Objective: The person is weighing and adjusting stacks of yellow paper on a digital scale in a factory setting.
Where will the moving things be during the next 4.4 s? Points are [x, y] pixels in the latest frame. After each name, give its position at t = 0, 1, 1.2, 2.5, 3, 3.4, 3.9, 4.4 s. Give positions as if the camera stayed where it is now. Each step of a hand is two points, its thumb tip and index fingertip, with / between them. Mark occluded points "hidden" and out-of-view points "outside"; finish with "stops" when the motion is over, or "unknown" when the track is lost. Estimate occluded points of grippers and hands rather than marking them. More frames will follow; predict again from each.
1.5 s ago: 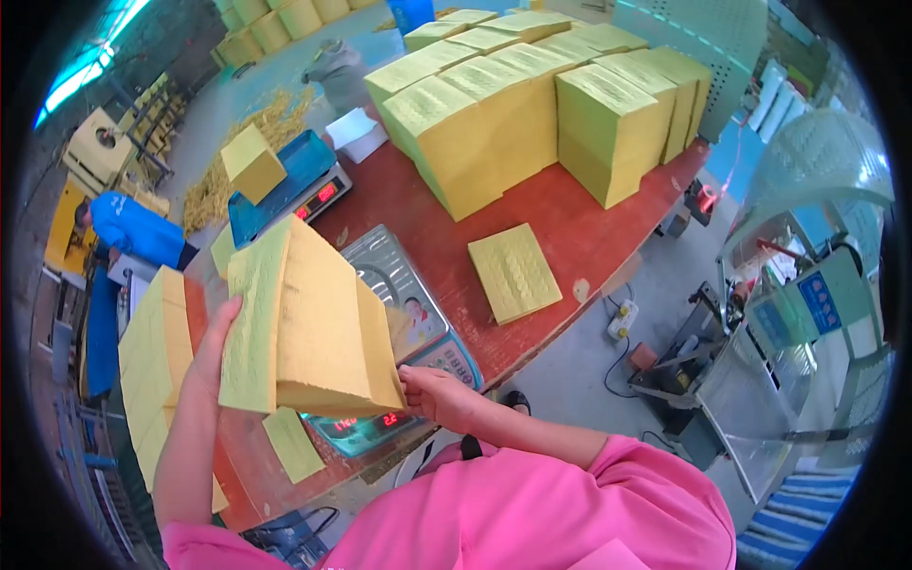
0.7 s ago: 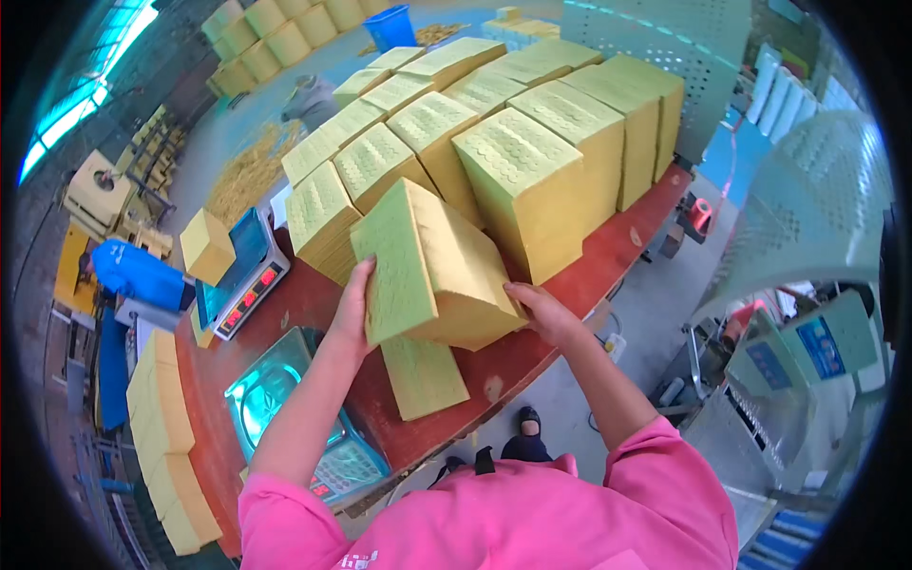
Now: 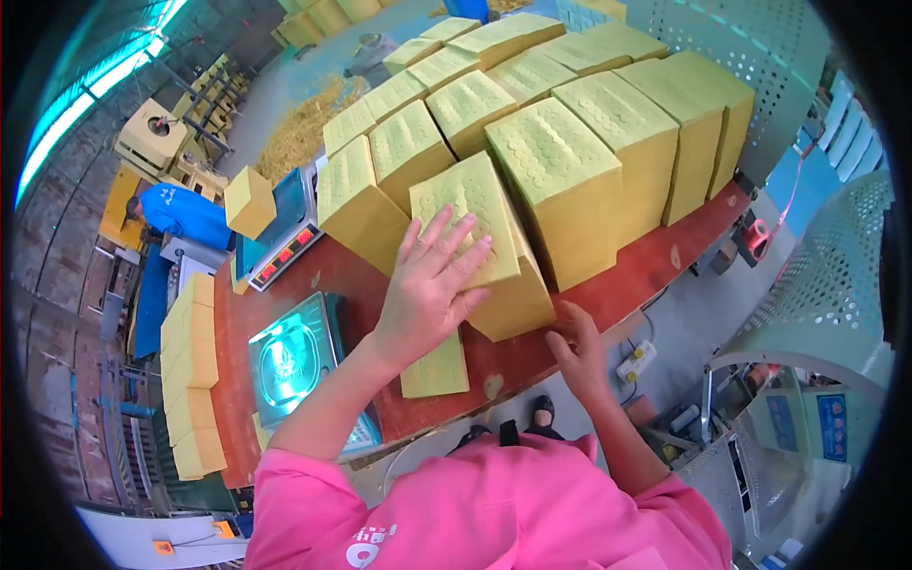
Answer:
tall yellow paper stack: [482, 249] [476, 247] [478, 246] [490, 239] [503, 238] stops
thin yellow paper sheaf: [262, 432] [262, 432] [262, 432] [262, 432] [262, 432] [262, 432] [276, 433] [295, 455]
left hand: [484, 295]/[487, 243] [383, 201]/[396, 198] [407, 204]/[428, 202] [499, 250]/[469, 188] [502, 273]/[459, 198] [347, 353]/[294, 320] [299, 455]/[277, 443] [289, 482]/[292, 481]
right hand: [552, 337]/[564, 307] [550, 328]/[556, 306] [549, 328]/[556, 306] [547, 315]/[561, 293] [525, 327]/[525, 321] [496, 360]/[489, 361] [316, 466]/[313, 462] [334, 496]/[337, 491]

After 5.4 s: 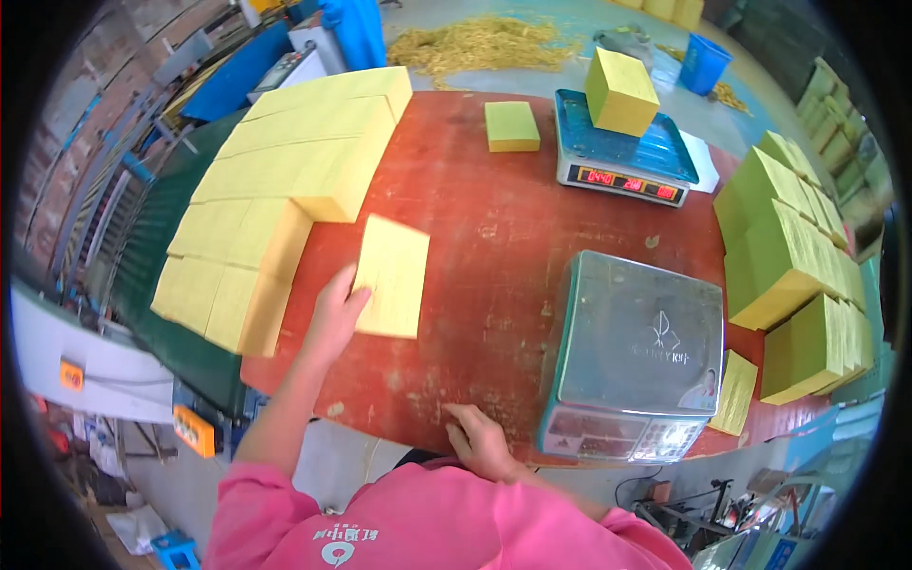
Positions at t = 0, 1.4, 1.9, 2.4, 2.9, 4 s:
thin yellow paper sheaf: [390, 276] [507, 117] stops
yellow paper block: [339, 182] [339, 182] [331, 181] [365, 221] [430, 409] [664, 349]
left hand: [371, 287]/[375, 268] [492, 117]/[484, 111] [354, 174]/[333, 155] [395, 229]/[375, 188] [452, 457]/[432, 399] [593, 367]/[643, 373]
right hand: [452, 428]/[450, 406] [459, 431]/[458, 414] [468, 415]/[461, 405] [468, 411]/[462, 403] [456, 467]/[439, 451] [677, 395]/[690, 350]

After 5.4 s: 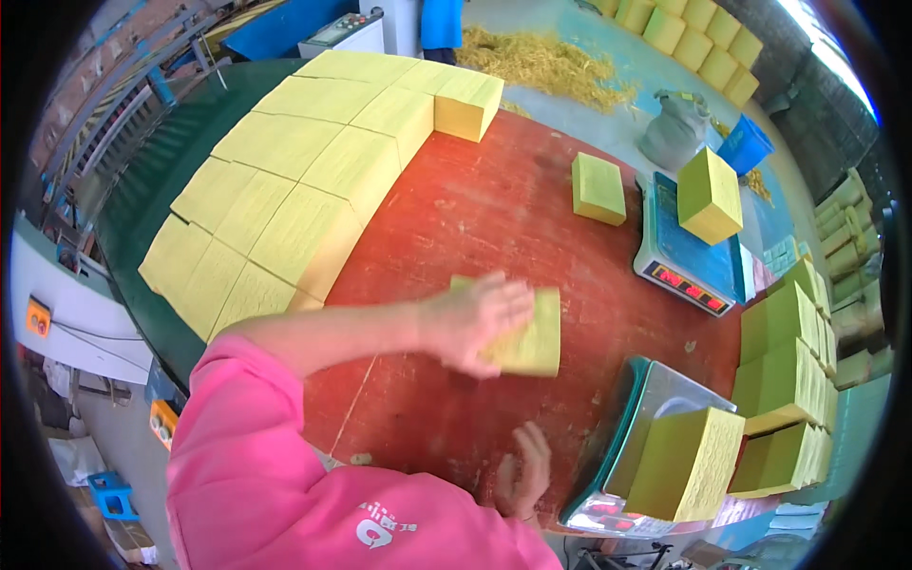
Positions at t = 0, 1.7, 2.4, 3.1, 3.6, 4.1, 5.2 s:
yellow paper block: [513, 328] [440, 516] [743, 476] [722, 436] [723, 437] [728, 433] [750, 413]
left hand: [493, 367]/[531, 312] [415, 539]/[417, 519] [781, 475]/[776, 436] [756, 454]/[738, 414] [756, 458]/[737, 416] [764, 450]/[745, 415] [636, 376]/[629, 348]
right hand: [504, 458]/[515, 434] [513, 527]/[499, 511] [771, 491]/[761, 468] [744, 443]/[733, 424] [739, 444]/[729, 430] [743, 437]/[732, 422] [725, 466]/[730, 438]

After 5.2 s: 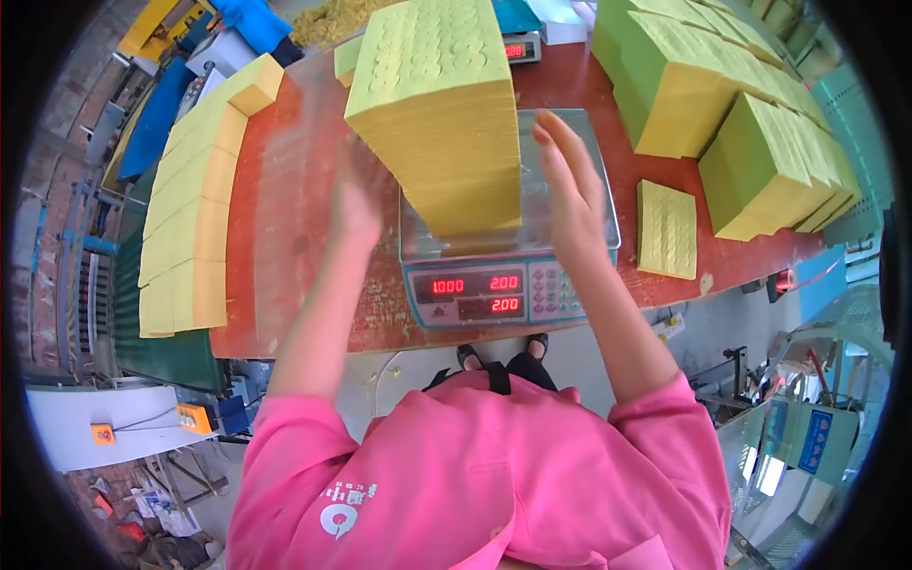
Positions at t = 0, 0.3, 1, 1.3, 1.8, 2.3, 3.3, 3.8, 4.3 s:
thin yellow paper sheaf: [348, 56] [348, 56] [348, 56] [348, 56] [348, 56] [348, 56] [303, 178] [369, 347] [310, 60]
left hand: [350, 143]/[363, 131] [320, 282]/[307, 269] [332, 298]/[318, 283] [342, 281]/[338, 268] [320, 210]/[318, 200] [329, 79]/[328, 84] [289, 199]/[290, 201] [356, 374]/[368, 372] [245, 103]/[259, 112]
right hand: [550, 154]/[545, 125] [503, 344]/[492, 339] [470, 354]/[461, 350] [468, 362]/[461, 355] [400, 385]/[385, 374] [382, 344]/[374, 321] [378, 320]/[374, 299] [400, 353]/[393, 323] [407, 66]/[406, 23]

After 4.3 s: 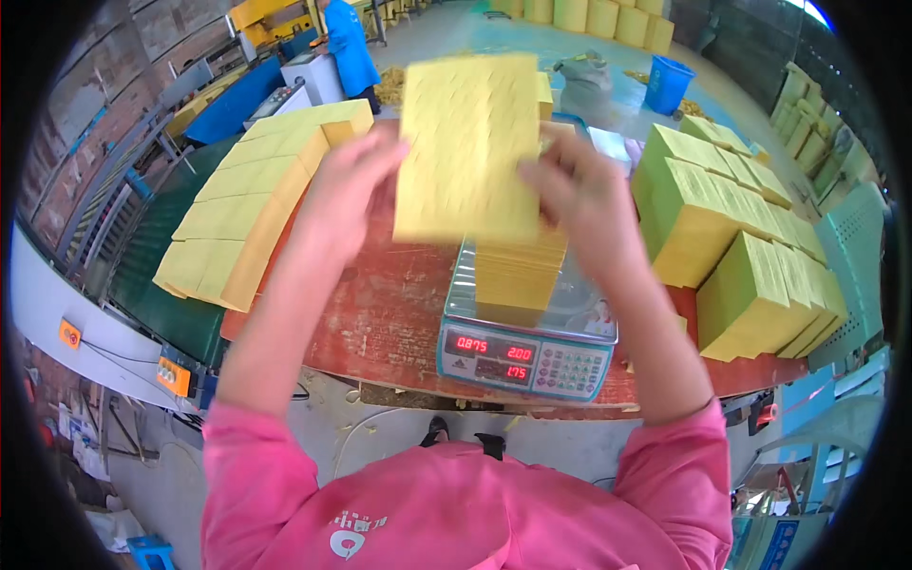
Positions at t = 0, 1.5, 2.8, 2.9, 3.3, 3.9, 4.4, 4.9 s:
thin yellow paper sheaf: [469, 148] [530, 152] hidden hidden [510, 145] [468, 189] [473, 182] [492, 206]
yellow paper block: [516, 278] [516, 278] [516, 278] [516, 278] [516, 278] [502, 313] [504, 315] [522, 335]
yellow paper block: [524, 245] [524, 245] [524, 245] [524, 245] [524, 245] [527, 249] [515, 246] [537, 268]
thin embossed yellow paper pile: [657, 345] [657, 345] [657, 345] [657, 345] [657, 345] [657, 345] [621, 355] [628, 373]
left hand: [404, 149]/[407, 160] [478, 148]/[473, 162] [336, 323]/[327, 317] [344, 305]/[335, 300] [458, 117]/[467, 143] [475, 171]/[484, 190] [475, 165]/[486, 185] [490, 186]/[503, 205]
right hand: [521, 178]/[524, 146] [579, 164]/[588, 145] [623, 367]/[618, 357] [625, 366]/[619, 356] [580, 220]/[570, 214] [647, 303]/[665, 292] [624, 377]/[644, 361] [528, 377]/[512, 357]

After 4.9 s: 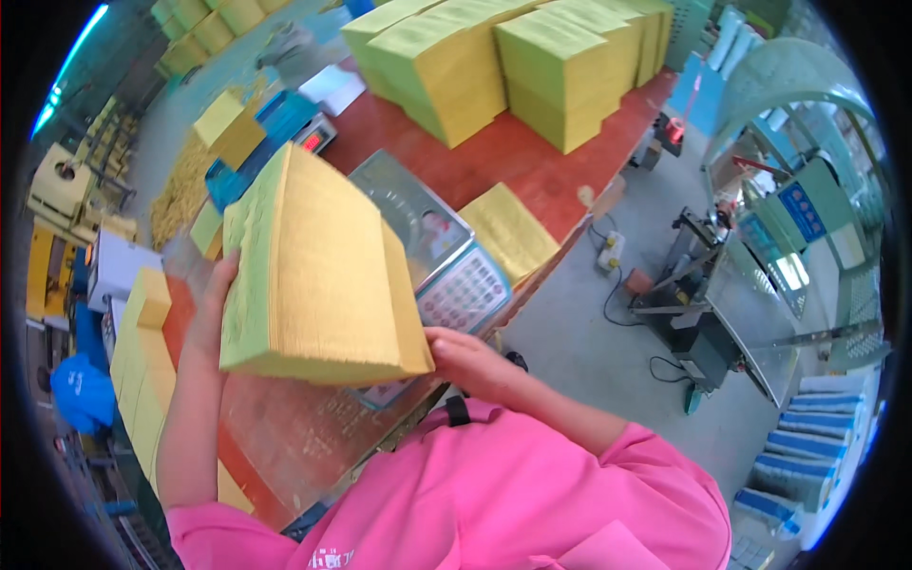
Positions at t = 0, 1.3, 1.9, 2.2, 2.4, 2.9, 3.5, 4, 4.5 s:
thin yellow paper sheaf: [251, 264] [502, 74] hidden hidden hidden hidden hidden hidden hidden
yellow paper block: [399, 311] [543, 155] [524, 133] stops
yellow paper block: [321, 274] [530, 98] [515, 80] stops
yellow paper block: [150, 298] [150, 298] [150, 298] [150, 298] [150, 298] [159, 295] [204, 327] [301, 463] [284, 431]
left hand: [229, 256]/[263, 248] [512, 86]/[511, 107] [255, 436]/[246, 434] [208, 475]/[198, 474] [168, 390]/[156, 383] [149, 279]/[141, 275] [204, 308]/[187, 297] [309, 449]/[272, 438] [275, 447]/[280, 403]
right hand: [435, 344]/[409, 338] [599, 203]/[587, 199] [377, 410]/[361, 417] [321, 442]/[306, 432] [328, 443]/[308, 434] [339, 462]/[330, 447] [326, 444]/[307, 434] [383, 473]/[375, 473] [354, 459]/[298, 424]

